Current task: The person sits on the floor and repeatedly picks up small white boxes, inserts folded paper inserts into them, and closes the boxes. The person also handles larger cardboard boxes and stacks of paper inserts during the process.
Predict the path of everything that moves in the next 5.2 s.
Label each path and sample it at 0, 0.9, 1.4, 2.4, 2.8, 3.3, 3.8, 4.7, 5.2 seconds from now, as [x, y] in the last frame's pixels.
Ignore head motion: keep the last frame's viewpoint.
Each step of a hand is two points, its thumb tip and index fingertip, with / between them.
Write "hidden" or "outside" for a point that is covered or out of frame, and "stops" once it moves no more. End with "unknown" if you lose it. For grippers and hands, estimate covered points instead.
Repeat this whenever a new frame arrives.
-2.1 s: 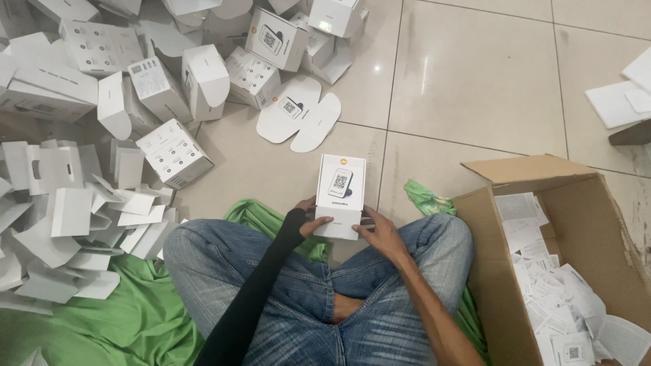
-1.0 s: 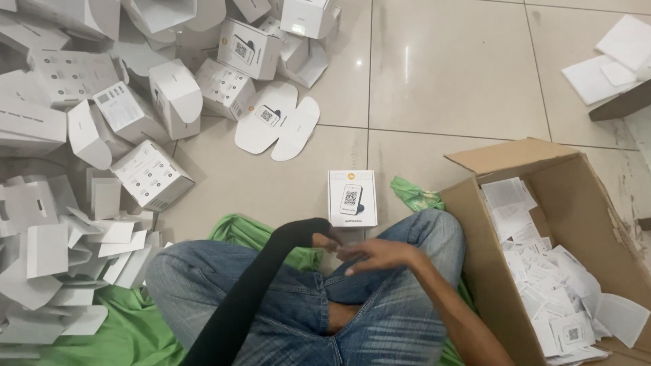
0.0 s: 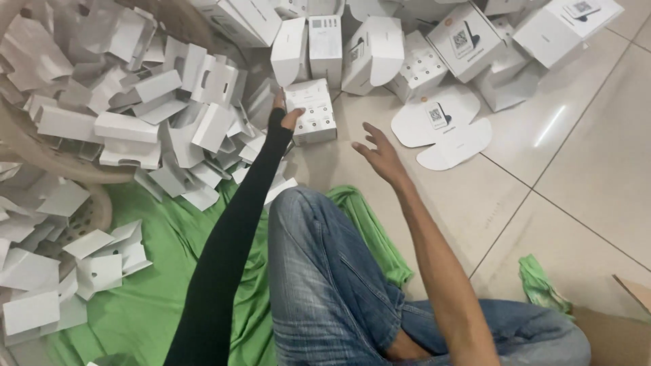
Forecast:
white product box with QR print: [311, 111] [469, 229] [452, 243] [466, 229] [476, 227] stops
left hand: [301, 111]/[289, 89] [447, 246]/[437, 216] [433, 256]/[418, 250] [480, 233]/[476, 199] outside outside outside outside outside
right hand: [355, 145]/[366, 123] [489, 257]/[500, 240] [477, 264]/[476, 258] [473, 333]/[495, 307] outside outside outside outside outside

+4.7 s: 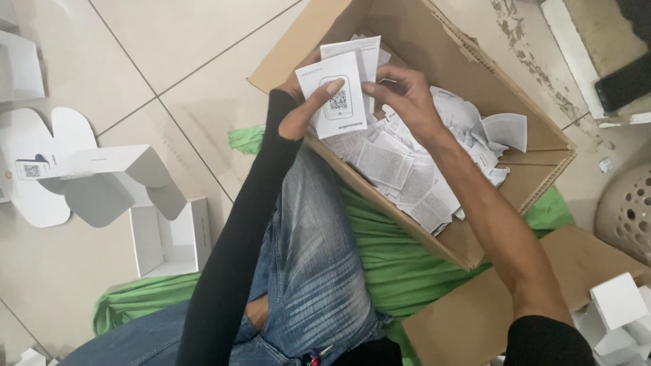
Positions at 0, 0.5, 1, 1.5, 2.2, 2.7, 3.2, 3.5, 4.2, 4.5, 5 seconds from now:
white product box with QR print: [148, 206] [148, 206] [148, 206] [147, 197] [146, 229] [37, 362] [37, 362] [37, 362] [149, 226] [157, 213] [169, 208]
bunch of paper leaflets: [338, 89] [289, 121] [182, 236] [162, 230] [151, 262] outside outside outside hidden hidden hidden
folded white cardboard insert: hidden hidden hidden hidden hidden hidden outside outside [189, 259] [186, 253] [163, 243]
left hand: [331, 85]/[327, 64] [299, 118]/[289, 95] [185, 224]/[182, 214] [173, 228]/[172, 215] [189, 247]/[159, 237] outside outside outside [150, 272]/[136, 267] [146, 262]/[136, 252] outside
right hand: [367, 89]/[361, 84] [376, 94]/[380, 87] [201, 224]/[197, 178] [176, 223]/[176, 192] [185, 227]/[186, 204] outside outside outside [165, 268]/[149, 257] [163, 258]/[148, 259] outside

